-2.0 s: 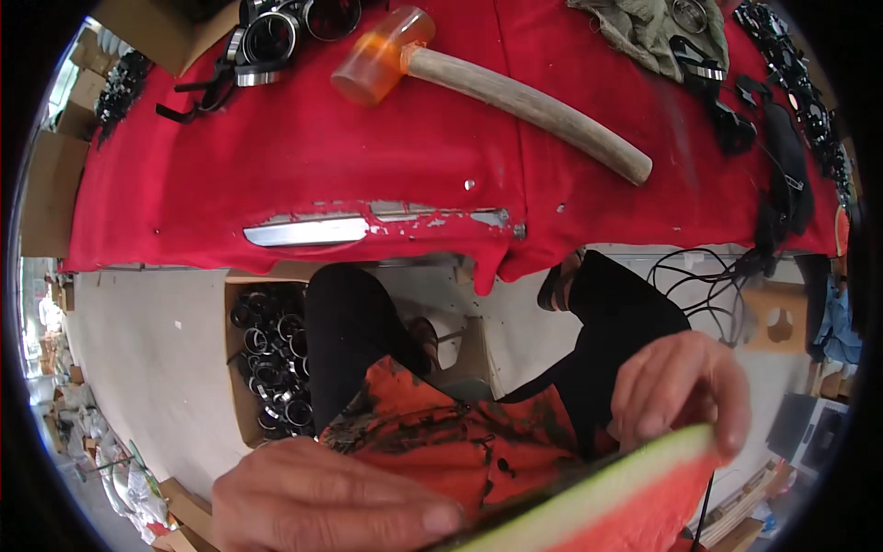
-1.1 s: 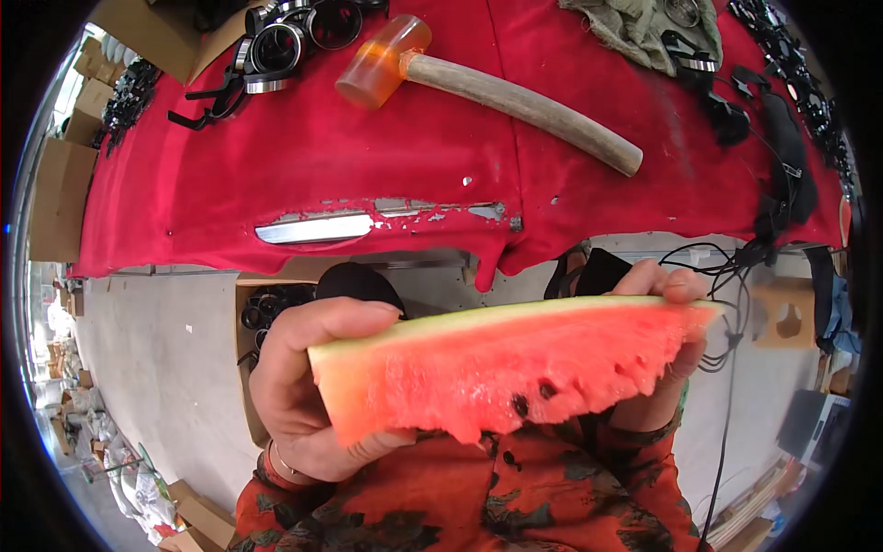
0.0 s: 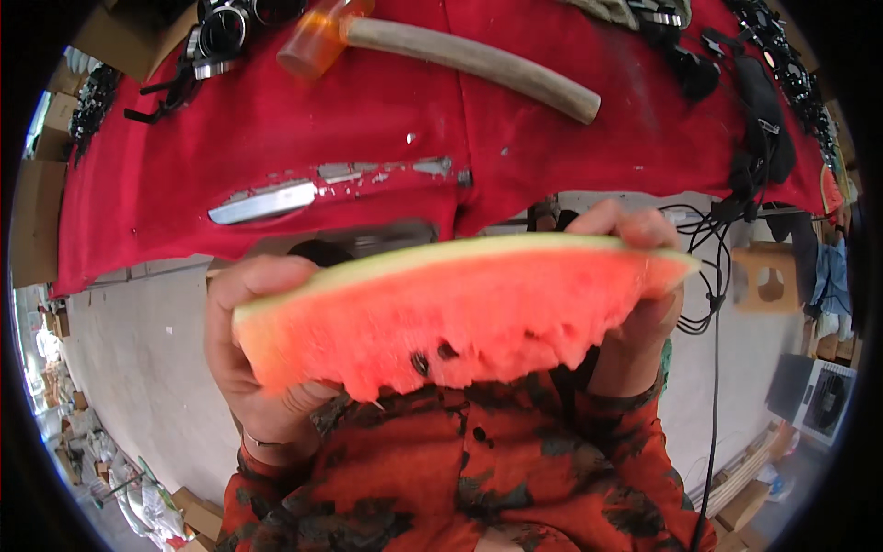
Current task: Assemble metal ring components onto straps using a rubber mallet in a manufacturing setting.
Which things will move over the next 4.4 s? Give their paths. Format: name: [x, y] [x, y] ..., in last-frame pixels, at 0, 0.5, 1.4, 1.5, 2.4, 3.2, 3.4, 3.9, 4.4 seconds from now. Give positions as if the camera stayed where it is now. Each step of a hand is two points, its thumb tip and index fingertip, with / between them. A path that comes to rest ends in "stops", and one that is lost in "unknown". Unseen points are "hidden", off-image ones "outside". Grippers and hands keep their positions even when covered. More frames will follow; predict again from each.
watermelon slice: [448, 310] [429, 276] [481, 270] [473, 271] [448, 246] [484, 294] [474, 364] [507, 401] [474, 297]
left hand: [339, 409]/[272, 256] [280, 353]/[256, 220] [273, 338]/[243, 221] [267, 341]/[235, 226] [279, 298]/[269, 212] [307, 313]/[266, 236] [234, 430]/[233, 326] [248, 431]/[270, 410] [349, 385]/[303, 261]
right hand: [664, 342]/[615, 222] [674, 266]/[596, 150] [626, 272]/[570, 180] [599, 272]/[560, 185] [587, 245]/[552, 169] [682, 313]/[634, 212] [682, 386]/[691, 320] [679, 430]/[697, 416] [673, 319]/[608, 229]

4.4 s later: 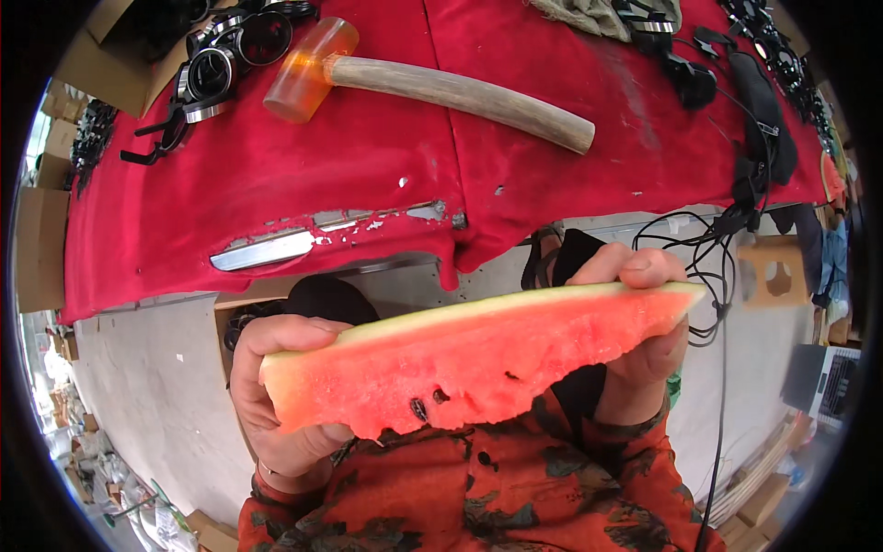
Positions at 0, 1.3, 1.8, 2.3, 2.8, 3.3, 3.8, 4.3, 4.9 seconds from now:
watermelon slice: [469, 359] [481, 457] [466, 343] [435, 303] [446, 307] [450, 304] [452, 303] [436, 297] [450, 307]
left hand: [355, 443]/[306, 322] [337, 530]/[328, 452] [373, 435]/[318, 321] [381, 381]/[339, 326] [389, 379]/[361, 323] [398, 380]/[369, 319] [396, 381]/[348, 324] [371, 382]/[308, 305] [362, 402]/[289, 323]
right hand: [670, 363]/[605, 274] [722, 430]/[715, 426] [680, 335]/[612, 228] [540, 415]/[514, 361] [510, 387]/[508, 338] [507, 386]/[510, 346] [509, 378]/[512, 311] [531, 372]/[549, 357] [578, 320]/[579, 312]

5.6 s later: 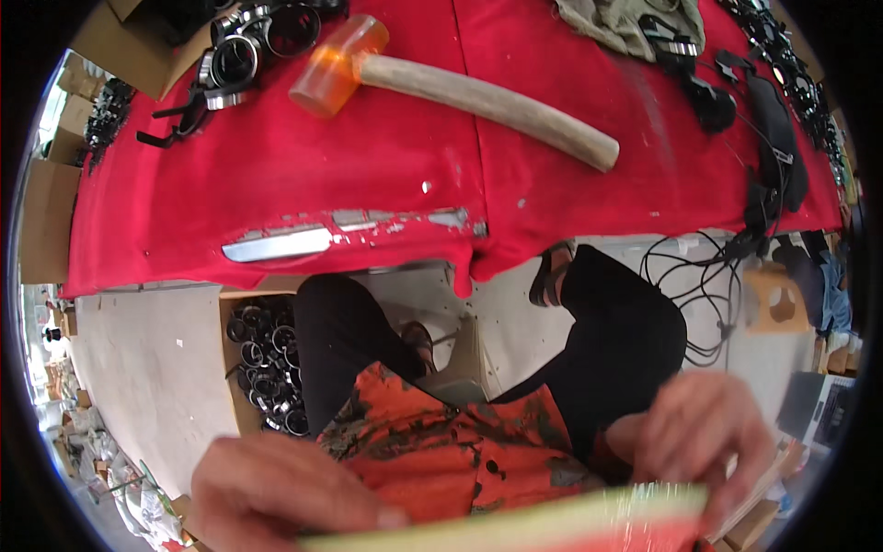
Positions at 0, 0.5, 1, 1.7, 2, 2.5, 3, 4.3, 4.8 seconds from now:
watermelon slice: [531, 529] [588, 490] [630, 459] [459, 328] [494, 319] [517, 325] [500, 320] [517, 375] [500, 379]
left hand: outside [302, 531]/[384, 477] outside/[473, 544] [353, 408]/[348, 267] [383, 394]/[350, 264] [325, 443]/[342, 280] [277, 403]/[345, 301] [349, 412]/[398, 314] [336, 460]/[406, 335]
right hand: [683, 514]/[707, 511] [752, 461]/[741, 470] [752, 444]/[763, 389] [696, 314]/[621, 242] [693, 319]/[633, 246] [676, 278]/[612, 236] [661, 264]/[593, 235] [752, 364]/[708, 311] [747, 303]/[666, 274]

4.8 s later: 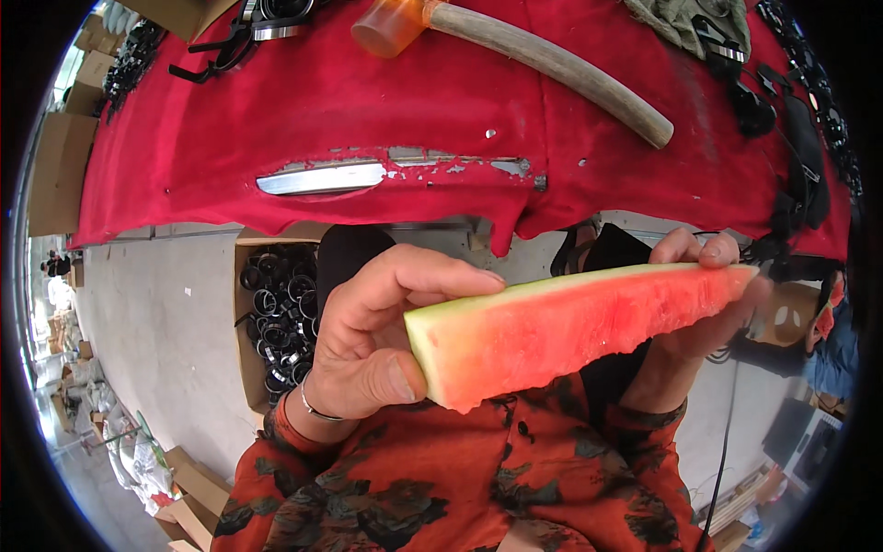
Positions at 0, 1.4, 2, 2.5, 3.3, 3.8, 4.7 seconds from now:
watermelon slice: [566, 324] [692, 431] [568, 341] [693, 459] [561, 393] [732, 453] [739, 420]
left hand: [400, 400]/[477, 272] outside [365, 396]/[478, 278] outside [401, 443]/[411, 360] outside outside/[438, 531]
right hand: [772, 292]/[709, 249] [767, 414]/[762, 403] [777, 334]/[732, 282] [764, 441]/[757, 432] [756, 431]/[771, 392] [733, 515]/[753, 508] [764, 450]/[788, 438]

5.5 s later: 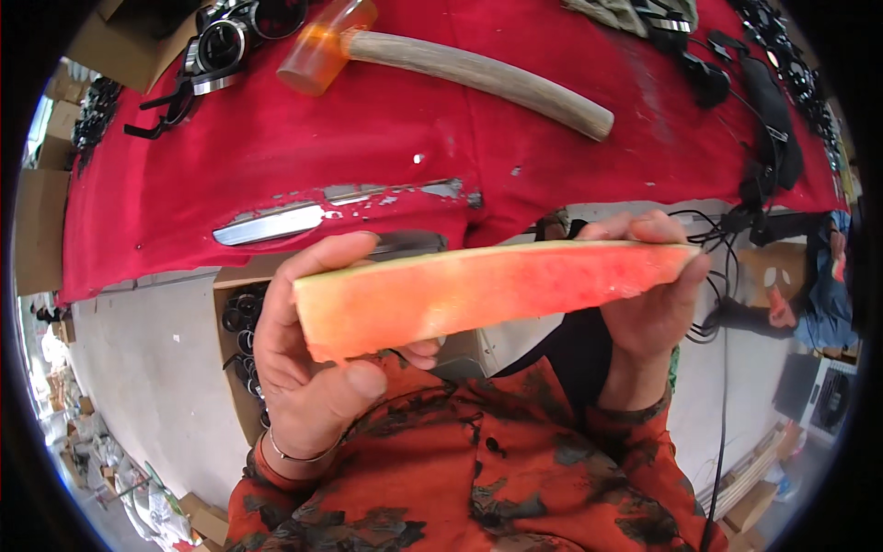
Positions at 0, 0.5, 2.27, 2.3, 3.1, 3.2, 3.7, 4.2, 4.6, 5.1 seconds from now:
watermelon slice: [483, 290] [513, 297] [507, 334] [515, 336] hidden hidden hidden [484, 316] [474, 320] [505, 371]
left hand: [375, 375]/[353, 232] [285, 358]/[346, 237] [237, 428]/[344, 268] [235, 429]/[342, 269] [207, 545]/[275, 526] [210, 540]/[307, 515] outside [207, 371]/[363, 272] [196, 355]/[353, 272] [201, 393]/[376, 306]
right hand: [718, 269]/[634, 223] [723, 301]/[625, 234] [723, 357]/[628, 281] [721, 374]/[635, 285] [638, 533]/[671, 523] [645, 522]/[678, 509] [708, 523]/[721, 508] [724, 303]/[639, 260] [715, 310]/[618, 261] [736, 405]/[643, 336]

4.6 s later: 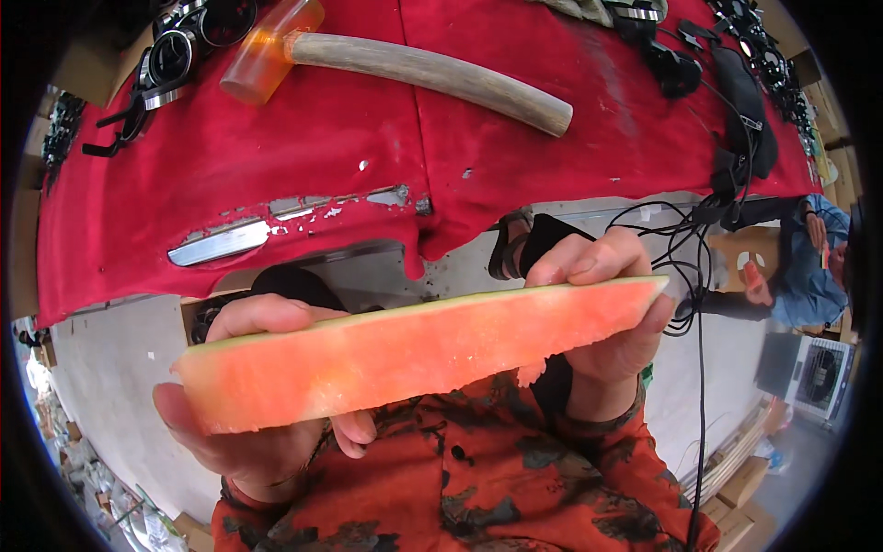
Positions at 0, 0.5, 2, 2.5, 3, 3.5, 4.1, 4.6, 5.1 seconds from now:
watermelon slice: [414, 352] [445, 412] [433, 399] [435, 383] [455, 384] hidden hidden hidden [414, 411]
left hand: [148, 396]/[290, 300] [155, 437]/[303, 347] [186, 498]/[314, 342] [167, 510]/[295, 329] [156, 463]/[276, 323] outside/[271, 551] outside/[275, 515] unknown
right hand: [690, 318]/[580, 269] [715, 418]/[609, 354] [699, 396]/[640, 307] [692, 370]/[641, 293] [643, 430]/[597, 317] [672, 496]/[648, 496] [668, 485]/[657, 474] [675, 521]/[686, 517] [725, 376]/[673, 320]

